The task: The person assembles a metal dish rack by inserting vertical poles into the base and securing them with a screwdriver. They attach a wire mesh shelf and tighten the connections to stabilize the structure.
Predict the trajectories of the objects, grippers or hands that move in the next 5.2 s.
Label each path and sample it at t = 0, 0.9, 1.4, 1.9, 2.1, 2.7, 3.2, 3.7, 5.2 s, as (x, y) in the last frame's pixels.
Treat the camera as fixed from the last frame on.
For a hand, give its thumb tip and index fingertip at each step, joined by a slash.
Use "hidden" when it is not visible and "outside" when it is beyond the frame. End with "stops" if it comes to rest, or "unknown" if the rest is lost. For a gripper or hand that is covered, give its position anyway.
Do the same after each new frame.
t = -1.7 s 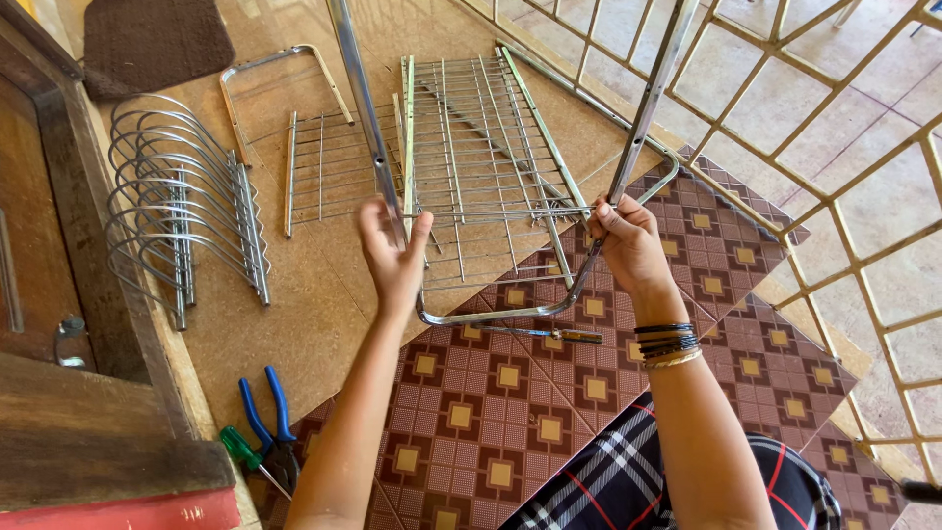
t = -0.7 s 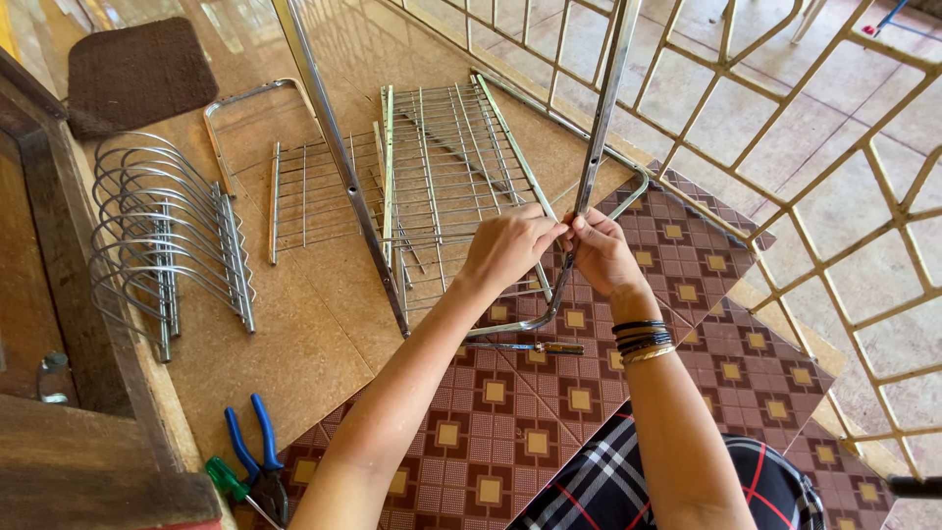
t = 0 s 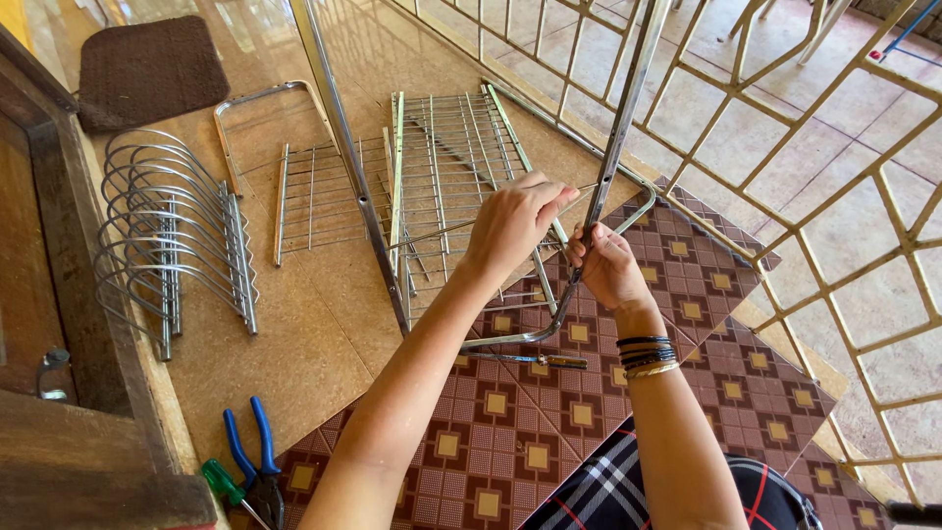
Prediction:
chrome rack frame with wire shelves: (459, 199) (464, 207) (458, 194) (455, 189) (456, 189) (451, 187) (448, 187) (446, 186) (436, 184)
thin metal rod: (478, 222) (483, 247) (473, 231) (470, 229) (471, 232) (466, 221) (469, 209) (465, 208) (461, 216)
left hand: (573, 194)/(564, 196) (551, 232)/(568, 223) (545, 226)/(547, 217) (543, 224)/(542, 217) (538, 231)/(538, 225) (553, 203)/(563, 190) (547, 186)/(556, 186) (545, 191)/(566, 174) (526, 204)/(552, 190)
right hand: (599, 227)/(583, 231) (564, 252)/(575, 236) (554, 242)/(565, 218) (558, 232)/(572, 228) (560, 233)/(573, 224) (564, 229)/(575, 208) (560, 229)/(575, 221) (563, 232)/(576, 219) (571, 170)/(566, 166)

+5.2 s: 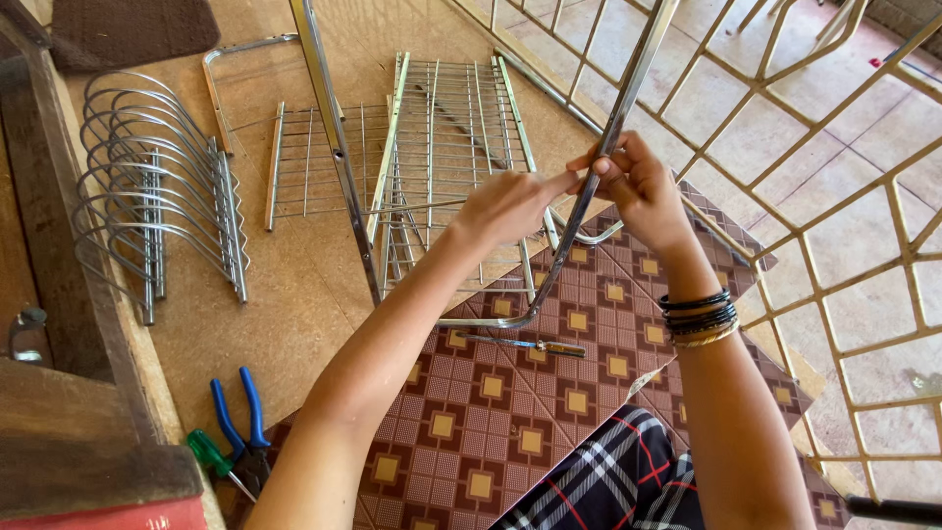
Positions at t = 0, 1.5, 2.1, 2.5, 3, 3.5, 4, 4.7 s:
chrome rack frame with wire shelves: (453, 165) (443, 163) (445, 162) (438, 162) (435, 160) (420, 173) (420, 173) (425, 185)
thin metal rod: (471, 200) (460, 196) (466, 203) (461, 199) (463, 197) (445, 206) (455, 103) (428, 76)
left hand: (541, 192)/(570, 179) (540, 184)/(554, 185) (544, 197)/(577, 178) (532, 192)/(568, 182) (536, 189)/(542, 196) (525, 205)/(527, 193) (264, 48)/(232, 10) (298, 36)/(313, 24)
right hand: (599, 161)/(593, 156) (591, 157)/(590, 151) (586, 153)/(589, 155) (590, 146)/(586, 149) (587, 149)/(585, 152) (522, 213)/(517, 171) (569, 142)/(567, 139) (546, 120)/(543, 116)

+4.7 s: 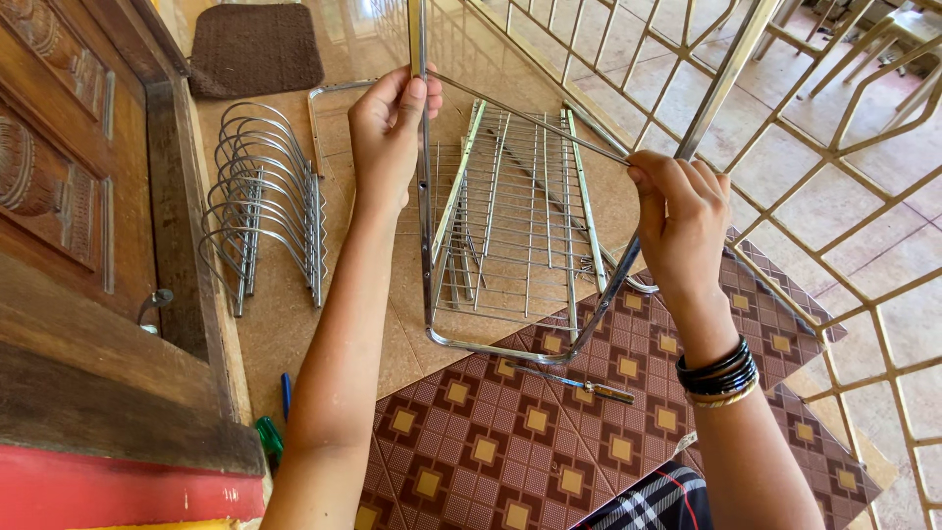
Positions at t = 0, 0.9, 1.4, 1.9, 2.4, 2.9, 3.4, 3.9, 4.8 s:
chrome rack frame with wire shelves: (512, 213) (528, 228) (526, 220) (523, 215) (525, 217) (521, 215) (523, 218) (524, 221) (510, 216)
thin metal rod: (530, 119) (554, 108) (571, 101) (564, 101) (564, 101) (562, 100) (566, 105) (568, 103) (565, 93)
left hand: (422, 78)/(434, 69) (576, 119)/(594, 104) (567, 99)/(588, 98) (554, 95)/(582, 102) (562, 92)/(585, 97) (563, 98)/(586, 98) (562, 100)/(586, 105) (581, 102)/(599, 98) (434, 342)/(423, 334)
right hand: (635, 167)/(633, 163) (632, 125)/(632, 119) (690, 118)/(695, 105) (697, 119)/(690, 127) (708, 104)/(702, 120) (706, 109)/(707, 118) (748, 99)/(703, 125) (750, 99)/(697, 124) (550, 355)/(570, 339)

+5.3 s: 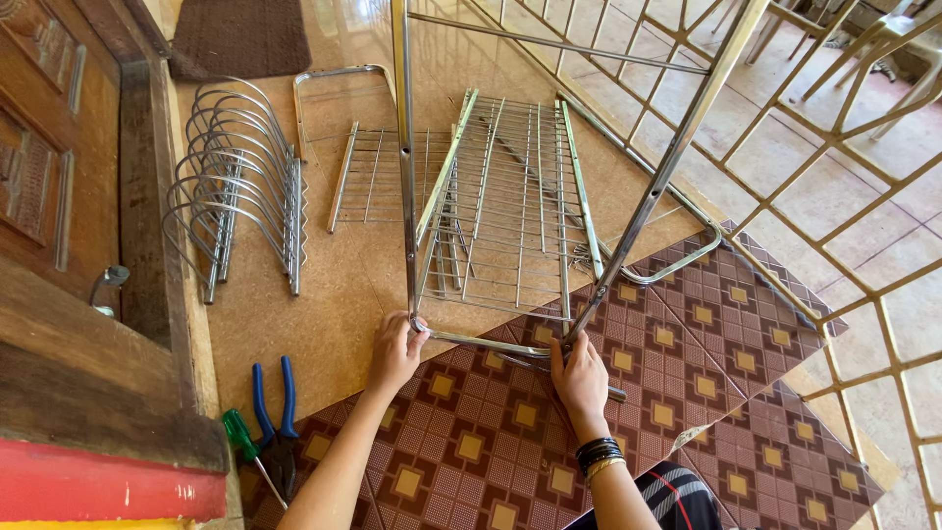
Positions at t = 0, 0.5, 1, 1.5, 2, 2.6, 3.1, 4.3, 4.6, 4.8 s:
chrome rack frame with wire shelves: (508, 203) (506, 208) (510, 207) (529, 214) (520, 218) (543, 208) (538, 219) (604, 212) (601, 205) (578, 208)
thin metal rod: (559, 44) (559, 44) (557, 44) (664, 5) hidden hidden hidden hidden hidden hidden
left hand: (429, 329)/(421, 325) (433, 343)/(423, 339) (394, 299)/(422, 286) (445, 264)/(453, 297) (550, 311)/(552, 341) (654, 272)/(653, 301) (506, 264)/(481, 240) (564, 292)/(539, 275) (582, 283)/(547, 271) (573, 296)/(536, 287)
right hand: (554, 341)/(574, 337) (565, 336)/(579, 341) (562, 338)/(574, 346) (596, 332)/(607, 332) (634, 312)/(644, 310) (641, 322)/(616, 312) (636, 343)/(620, 354) (835, 290)/(756, 295) (878, 298)/(780, 290) (855, 274)/(775, 278)

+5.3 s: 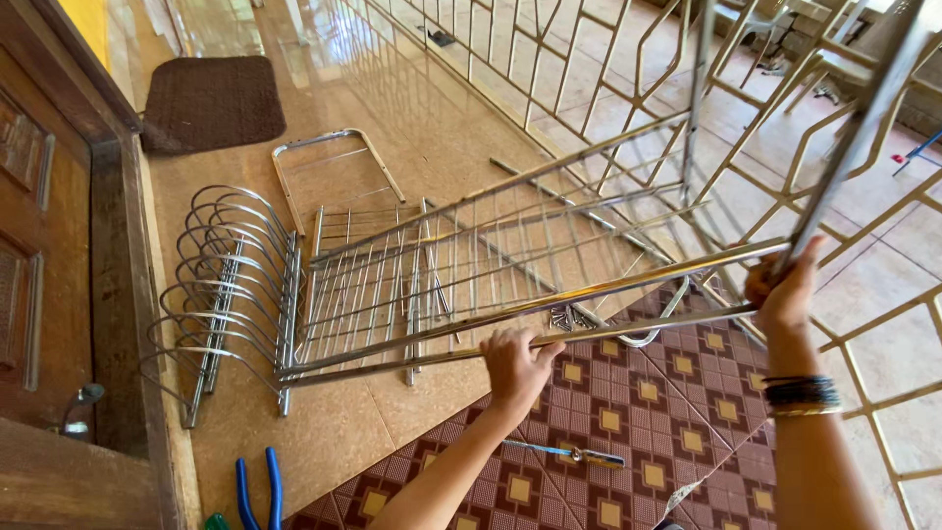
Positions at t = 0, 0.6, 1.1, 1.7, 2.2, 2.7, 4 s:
chrome rack frame with wire shelves: (537, 258) (529, 269) (513, 282) (518, 289) (533, 279) (497, 297) (468, 269)
left hand: (565, 344)/(539, 339) (571, 339)/(563, 340) (563, 340)/(556, 342) (537, 386)/(541, 379) (402, 268)/(374, 277) (387, 303)/(363, 318) (389, 343)/(390, 369)
right hand: (827, 242)/(771, 267) (779, 211)/(739, 233) (683, 256)/(710, 249) (565, 336)/(568, 347) (545, 349)/(537, 345) (559, 344)/(540, 350) (535, 267)/(540, 269)

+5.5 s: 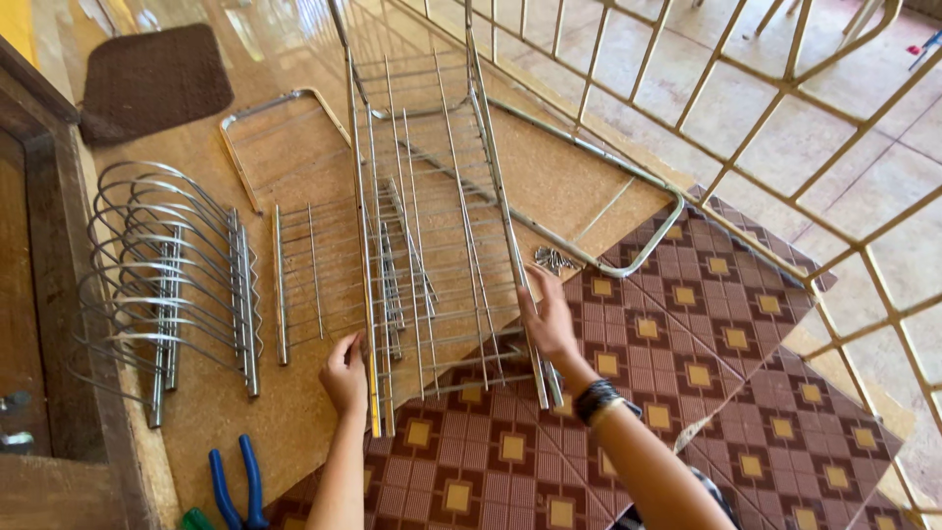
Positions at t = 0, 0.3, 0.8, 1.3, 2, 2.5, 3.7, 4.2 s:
chrome rack frame with wire shelves: (439, 236) (439, 226) (439, 224) (434, 237) (436, 243) (438, 240) (421, 280) (421, 280)
large U-shaped chrome frame: (567, 188) (562, 183) (579, 192) (663, 223) (717, 230) (596, 275) (484, 301) (458, 300)
left hand: (358, 336)/(355, 333) (358, 348)/(361, 343) (358, 347)/(357, 340) (362, 346)/(362, 338) (364, 344)/(364, 337) (369, 341)/(367, 333) (343, 346)/(382, 355) (318, 347)/(353, 357)
right hand: (522, 289)/(532, 267) (584, 270)/(587, 246) (599, 280)/(601, 272) (662, 294)/(673, 287) (826, 299)/(859, 299) (753, 344)/(780, 342) (612, 380)/(582, 408) (568, 387)/(555, 392)

